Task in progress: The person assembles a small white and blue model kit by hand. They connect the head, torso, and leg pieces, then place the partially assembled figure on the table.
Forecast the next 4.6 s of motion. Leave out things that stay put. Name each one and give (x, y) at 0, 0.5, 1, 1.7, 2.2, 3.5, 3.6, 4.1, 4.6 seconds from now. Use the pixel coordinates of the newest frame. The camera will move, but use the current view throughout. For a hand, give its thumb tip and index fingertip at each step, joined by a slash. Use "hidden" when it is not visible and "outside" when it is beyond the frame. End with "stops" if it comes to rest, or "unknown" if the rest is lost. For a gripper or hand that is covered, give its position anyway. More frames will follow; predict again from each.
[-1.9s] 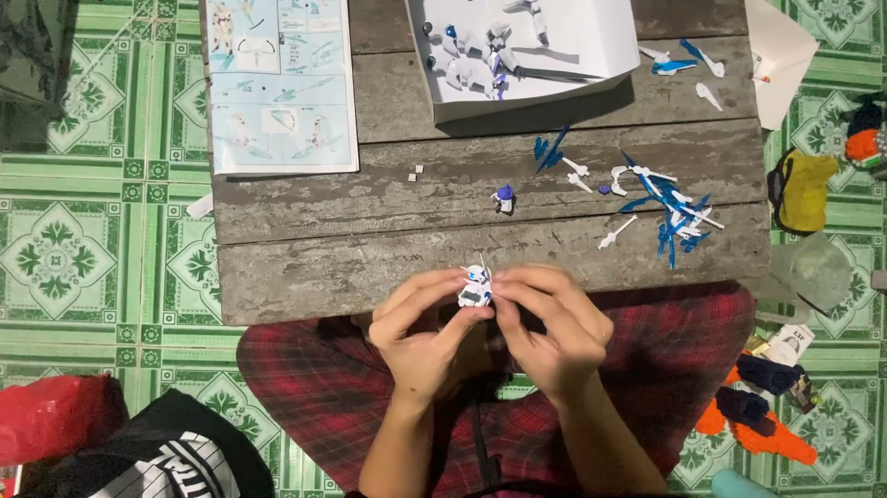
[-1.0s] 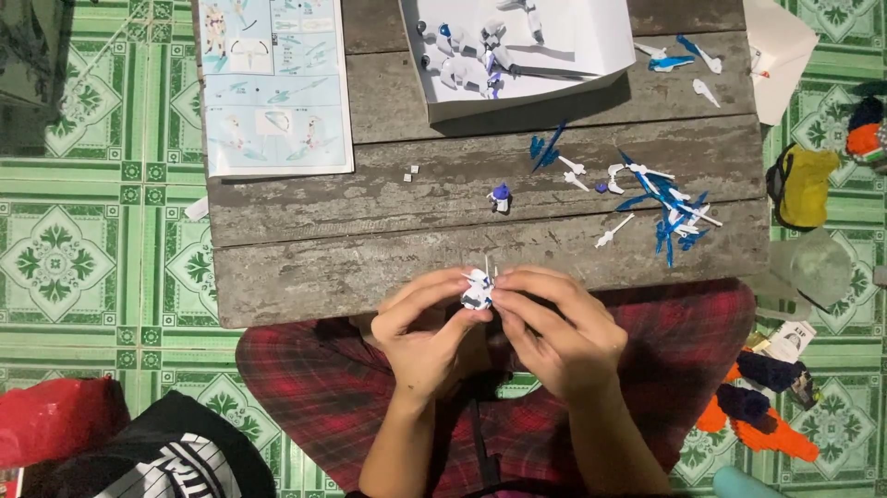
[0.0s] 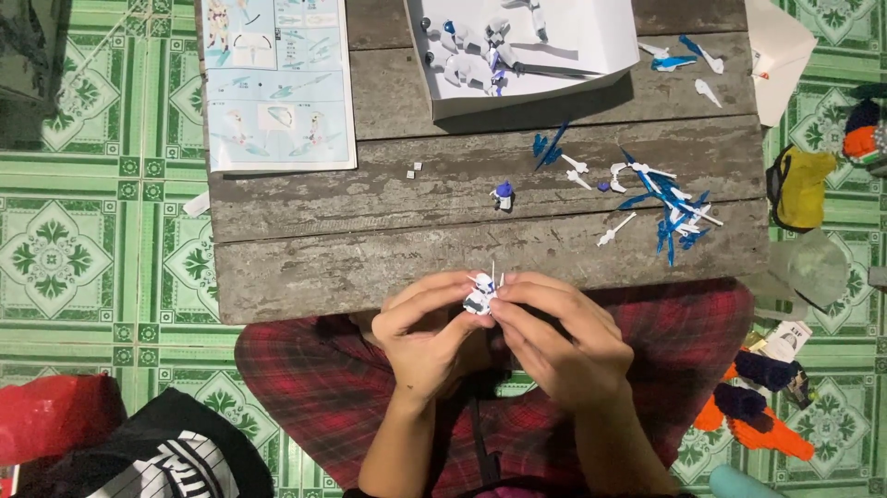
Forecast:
white model head and torso: (481, 293) (483, 290) (484, 294) (491, 289) (446, 277) (449, 228) (445, 230) (452, 228) (464, 229)
purple and white model waist: (503, 196) (503, 196) (503, 196) (503, 196) (503, 196) (496, 215) (500, 219) (509, 222) (502, 233)
left hand: (496, 319)/(473, 288) (502, 313)/(477, 285) (490, 316)/(474, 282) (502, 316)/(471, 290) (449, 298)/(413, 265) (461, 250)/(429, 220) (457, 253)/(425, 217) (449, 246)/(441, 206) (475, 250)/(453, 217)
right hand: (495, 317)/(494, 305) (498, 300)/(487, 304) (514, 294)/(520, 262) (491, 308)/(512, 255) (558, 254)/(552, 246) (499, 221)/(488, 202) (503, 224)/(498, 205) (510, 229)/(514, 220) (506, 237)/(513, 227)

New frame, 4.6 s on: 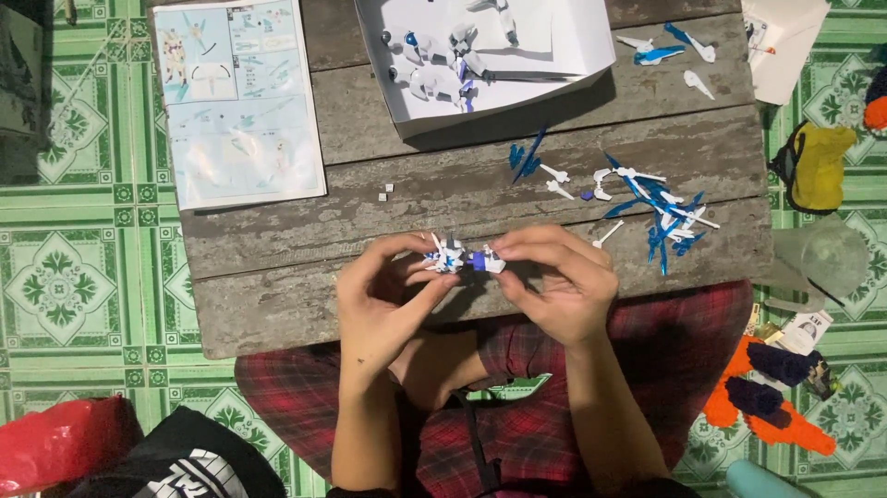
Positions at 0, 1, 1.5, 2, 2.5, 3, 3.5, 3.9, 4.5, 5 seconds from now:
purple and white model waist: (485, 261) (478, 267) (470, 267) (472, 269) (472, 275) (474, 274) (476, 273) (473, 272) (469, 267) (475, 277)
left hand: (458, 279)/(433, 246) (462, 276)/(462, 267) (455, 271)/(456, 268) (459, 273)/(459, 271) (458, 276)/(458, 274) (460, 275)/(460, 273) (460, 272)/(462, 272) (457, 273)/(459, 271) (457, 272)/(457, 268) (461, 269)/(467, 274)
right hand: (490, 264)/(498, 253) (474, 279)/(485, 257) (482, 264)/(480, 260) (483, 265)/(485, 267) (479, 280)/(486, 274) (481, 275)/(493, 275) (481, 276)/(528, 308) (477, 276)/(490, 275) (474, 273)/(483, 274) (483, 285)/(493, 290)

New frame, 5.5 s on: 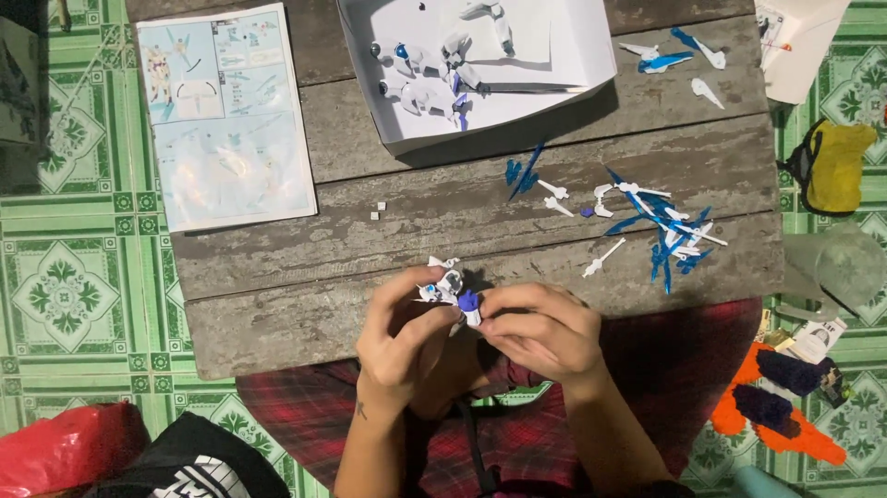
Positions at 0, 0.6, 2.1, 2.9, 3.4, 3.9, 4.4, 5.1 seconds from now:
white model head and torso: (443, 282) (443, 276) (430, 254) stops
purple and white model waist: (470, 306) (466, 292) (470, 317) (459, 344) (483, 369) (490, 374) (487, 411) (487, 407)
tiny purple connector piece: (586, 212) (586, 212) (586, 212) hidden hidden (529, 372) (506, 415) (502, 396)
left hand: (450, 299)/(464, 306) (459, 305)/(451, 298) (484, 321)/(461, 309) (464, 352)/(450, 325) (485, 391)/(463, 355) (494, 403)/(471, 354) (495, 433)/(487, 389) (498, 414)/(491, 388)
right hand: (482, 318)/(485, 326) (473, 307)/(483, 298) (472, 316)/(476, 292) (579, 235)/(577, 239) (541, 352)/(542, 353) (537, 381)/(544, 384) (501, 420)/(513, 426) (505, 402)/(507, 411)

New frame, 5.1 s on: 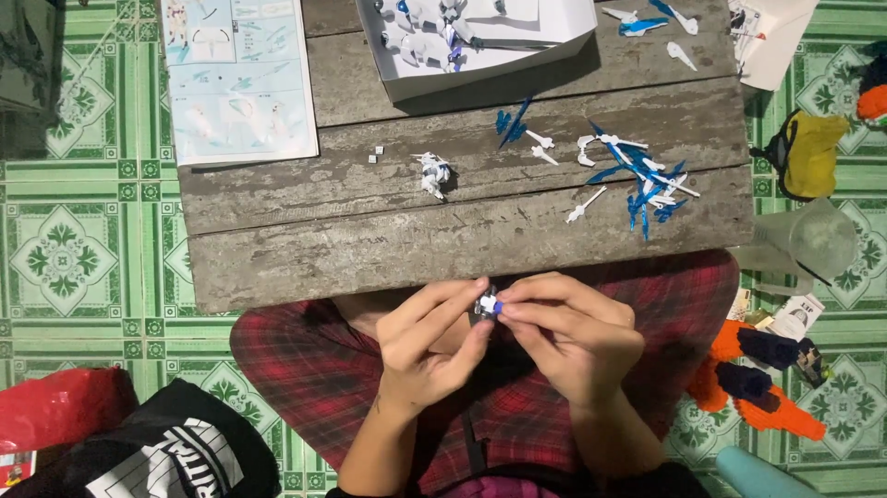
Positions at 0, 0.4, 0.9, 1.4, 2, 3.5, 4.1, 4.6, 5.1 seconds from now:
purple and white model waist: (485, 304) (485, 306) (488, 300) (479, 297) (465, 272) (470, 272) (486, 281) (491, 287) (487, 280)
tiny purple connector piece: (499, 307) (495, 303) (500, 297) (494, 295) (540, 243) (515, 289) (506, 297) (506, 310) (510, 295)
small white armor piece: (583, 156) (583, 156) (583, 156) (583, 156) (583, 156) (492, 287) (504, 296) (504, 306) (505, 298)
left hand: (495, 312)/(489, 286) (484, 316)/(490, 282) (508, 326)/(493, 269) (476, 304)/(493, 265) (468, 282)/(465, 250) (487, 288)/(488, 281) (496, 297)/(503, 286) (496, 307)/(505, 297) (496, 301)/(503, 287)
right hand: (501, 308)/(503, 314) (499, 301)/(499, 303) (495, 297)/(502, 299) (493, 292)/(497, 295) (544, 243)/(539, 242) (506, 293)/(522, 288) (501, 294)/(513, 298) (499, 312)/(512, 313) (500, 298)/(513, 293)

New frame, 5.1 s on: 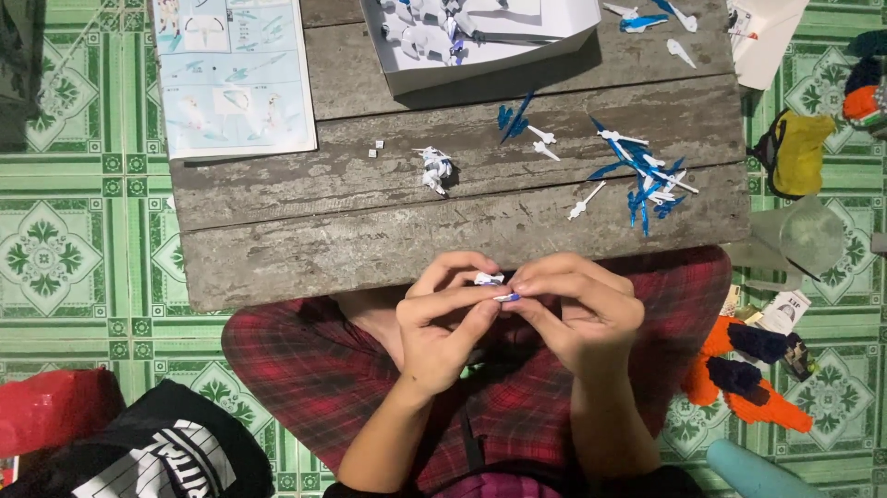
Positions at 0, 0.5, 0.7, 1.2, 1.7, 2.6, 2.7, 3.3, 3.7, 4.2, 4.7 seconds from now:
purple and white model waist: (488, 279) (492, 290) (485, 296) (476, 299) (488, 295) (492, 293) (493, 297) (494, 311) (497, 302) (504, 318) (507, 325)
tiny purple connector piece: (514, 296) (518, 294) (534, 302) (537, 301) (539, 299) (539, 305) (536, 309) (522, 330) (536, 327) (518, 321) (523, 328)
small white armor piece: (504, 297) (508, 297) (526, 305) (524, 320) (532, 302) (536, 314) (530, 320) (521, 337) (535, 334) (515, 331) (526, 335)
left hand: (497, 301)/(504, 287) (491, 301)/(493, 267) (475, 318)/(481, 276) (467, 305)/(479, 279) (481, 302)/(488, 278) (490, 311)/(490, 275) (491, 317)/(489, 281) (495, 331)/(483, 297) (496, 322)/(493, 278) (498, 321)/(508, 302) (504, 340)/(504, 308)
right hand: (501, 298)/(514, 293) (508, 292)/(521, 288) (527, 320)/(543, 299) (522, 335)/(537, 312) (527, 323)/(559, 286) (534, 326)/(547, 296) (523, 328)/(534, 304) (522, 344)/(529, 330) (540, 330)/(539, 328) (514, 323)/(519, 323) (527, 339)/(537, 323)

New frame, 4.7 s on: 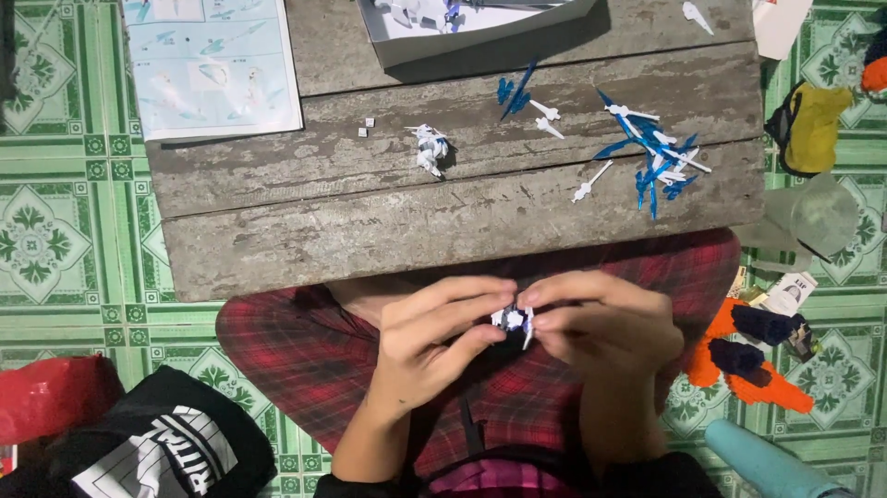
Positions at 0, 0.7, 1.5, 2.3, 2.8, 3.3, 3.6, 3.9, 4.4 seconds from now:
purple and white model waist: (507, 320) (502, 324) (500, 320) (492, 310) (496, 322) (486, 328) (486, 322) (488, 320) (491, 316)
tiny purple connector piece: (525, 322) (521, 321) hidden hidden (565, 319) (579, 308) (579, 309) (559, 317) hidden
small white armor piece: (528, 328) (524, 320) (519, 319) (507, 305) (573, 317) (579, 303) (581, 304) (561, 313) (518, 318)
left hand: (504, 334)/(505, 301) (507, 342)/(500, 303) (509, 349)/(501, 297) (496, 329)/(502, 289) (503, 344)/(499, 295) (479, 340)/(486, 310) (480, 343)/(491, 304) (489, 342)/(501, 299) (486, 333)/(498, 290)
right hand: (530, 335)/(540, 318) (526, 328)/(532, 307) (518, 327)/(529, 303) (508, 307)/(518, 300) (555, 329)/(571, 305) (584, 314)/(574, 298) (582, 311)/(572, 295) (556, 320)/(564, 302) (521, 339)/(526, 307)

